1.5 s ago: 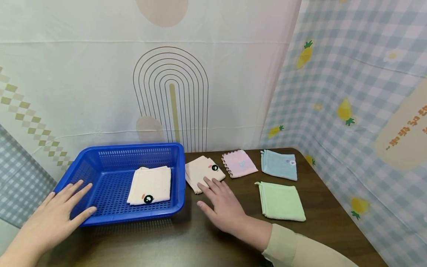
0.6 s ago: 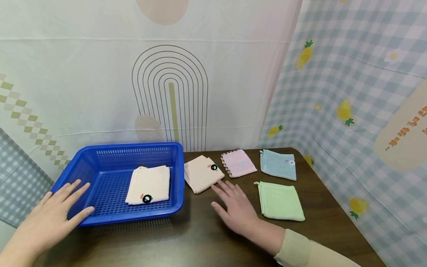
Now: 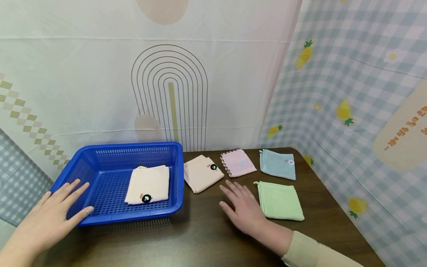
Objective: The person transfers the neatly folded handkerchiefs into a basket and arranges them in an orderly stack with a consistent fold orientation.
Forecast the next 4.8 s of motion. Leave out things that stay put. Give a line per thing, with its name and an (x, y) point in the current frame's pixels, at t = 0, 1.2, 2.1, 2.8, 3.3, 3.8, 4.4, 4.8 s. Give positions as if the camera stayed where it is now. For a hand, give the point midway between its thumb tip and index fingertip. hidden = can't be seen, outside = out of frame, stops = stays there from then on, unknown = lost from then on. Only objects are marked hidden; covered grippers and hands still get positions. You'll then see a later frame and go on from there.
right hand: (222, 194) (243, 193) (261, 191) (273, 191) (281, 191) stops

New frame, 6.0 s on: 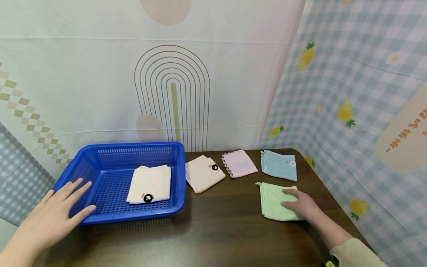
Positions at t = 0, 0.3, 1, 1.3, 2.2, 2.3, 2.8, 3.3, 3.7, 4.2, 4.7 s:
light green folded handkerchief: (282, 202) (282, 203) (281, 202) (280, 201) (280, 198) (280, 198) (277, 194) (272, 189) (269, 186) (266, 184) (260, 182)
right hand: (283, 196) (283, 197) (283, 196) (283, 194) (285, 189) (285, 189) (282, 186) (277, 182) (275, 179) (272, 178) (267, 175)

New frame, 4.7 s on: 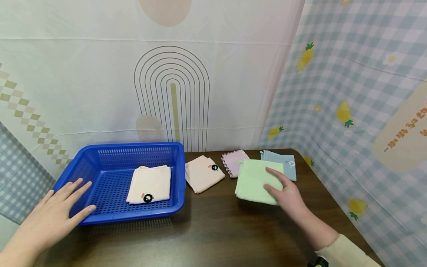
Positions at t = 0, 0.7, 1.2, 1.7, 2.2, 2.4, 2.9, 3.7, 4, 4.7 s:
light green folded handkerchief: (260, 182) (248, 179) (239, 176) (232, 173) (222, 171) (219, 171) (210, 170) (197, 172) (192, 173) (181, 171)
right hand: (266, 175) (254, 173) (246, 170) (238, 168) (228, 166) (225, 165) (218, 164) (205, 166) (199, 167) (188, 165)

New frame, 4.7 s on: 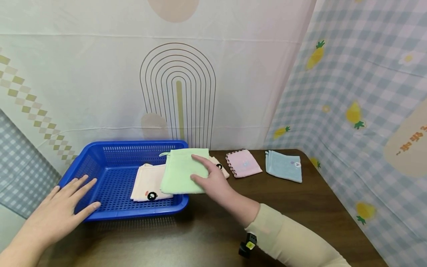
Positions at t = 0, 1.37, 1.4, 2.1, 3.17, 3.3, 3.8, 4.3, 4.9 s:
light green folded handkerchief: (185, 171) (166, 172) (166, 172) (157, 172) (151, 171) (150, 171) (147, 172) (148, 175) (148, 177)
right hand: (193, 164) (173, 164) (172, 164) (163, 165) (155, 164) (154, 164) (151, 165) (151, 168) (154, 170)

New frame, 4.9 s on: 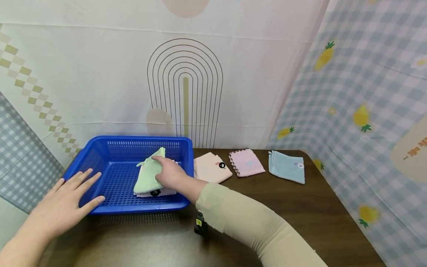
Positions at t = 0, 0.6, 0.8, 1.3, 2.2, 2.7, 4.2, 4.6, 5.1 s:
right hand: (157, 166) (160, 169) (160, 170) (163, 168) (158, 163) (153, 165) (167, 170) (174, 171) (184, 171)

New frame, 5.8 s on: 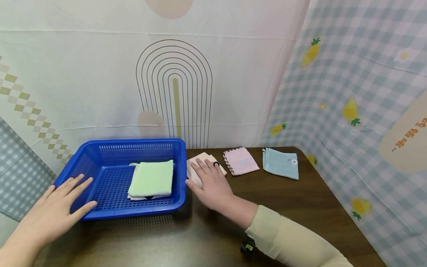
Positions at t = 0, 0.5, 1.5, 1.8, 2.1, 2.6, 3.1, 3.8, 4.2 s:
right hand: (190, 171) (200, 170) (206, 169) (207, 168) (207, 168) (207, 166) stops

